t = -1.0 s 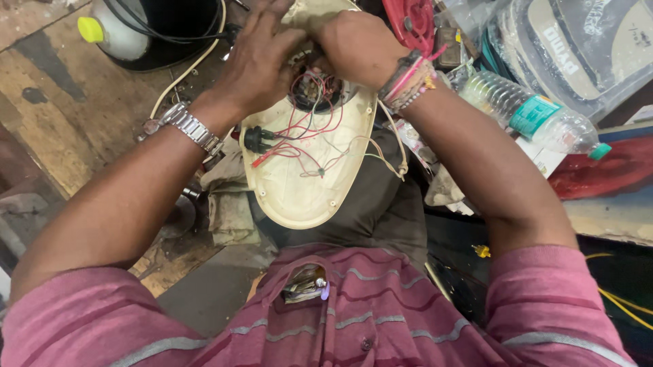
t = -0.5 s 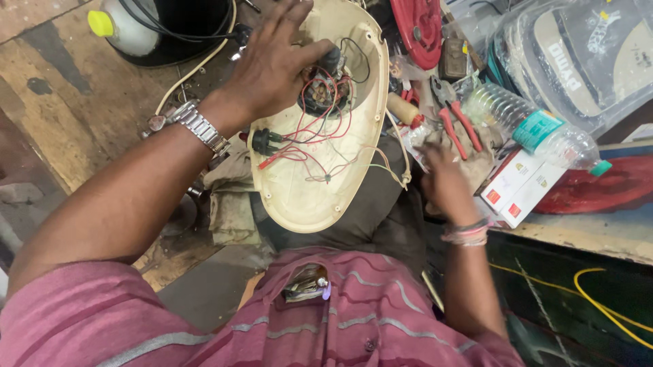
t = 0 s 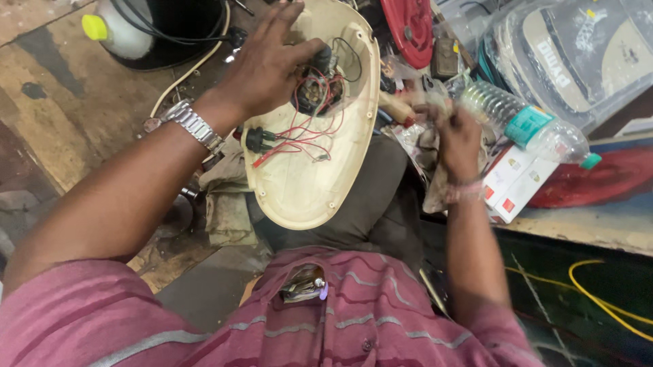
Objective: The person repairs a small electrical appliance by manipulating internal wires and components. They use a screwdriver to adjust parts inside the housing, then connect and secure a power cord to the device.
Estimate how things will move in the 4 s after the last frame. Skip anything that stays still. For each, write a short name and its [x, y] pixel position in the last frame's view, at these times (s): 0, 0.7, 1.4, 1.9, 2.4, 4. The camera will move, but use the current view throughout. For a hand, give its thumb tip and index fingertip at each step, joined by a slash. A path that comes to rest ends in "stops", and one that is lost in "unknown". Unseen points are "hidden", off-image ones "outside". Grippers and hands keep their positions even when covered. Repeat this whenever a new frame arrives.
cream power cord: [394, 100] [393, 31] [392, 30] [385, 36] [416, 29] [416, 29]
left hand: [299, 70]/[322, 44] [308, 77]/[322, 48] [295, 74]/[320, 48] [304, 76]/[322, 49] [293, 71]/[321, 36] [286, 0]/outside
right hand: [434, 113]/[439, 113] [398, 30]/[405, 30] [388, 36]/[378, 27] [370, 34]/[375, 28] unknown

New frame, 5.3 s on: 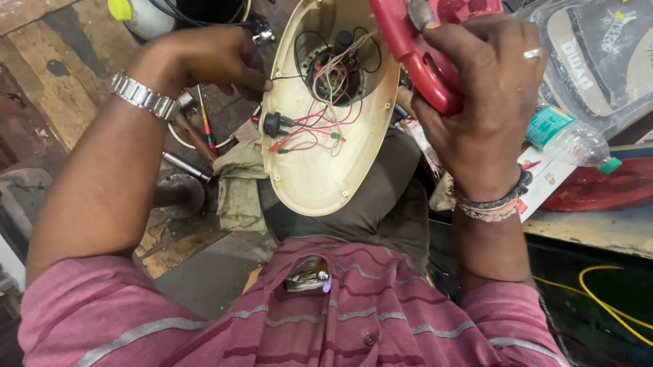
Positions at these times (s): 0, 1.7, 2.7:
red plastic base cover: [428, 43] [294, 10] outside
left hand: [267, 89]/[258, 91] [287, 22]/outside [296, 3]/outside
right hand: [431, 98]/[441, 44] [358, 130]/[361, 113] [345, 26]/[350, 21]

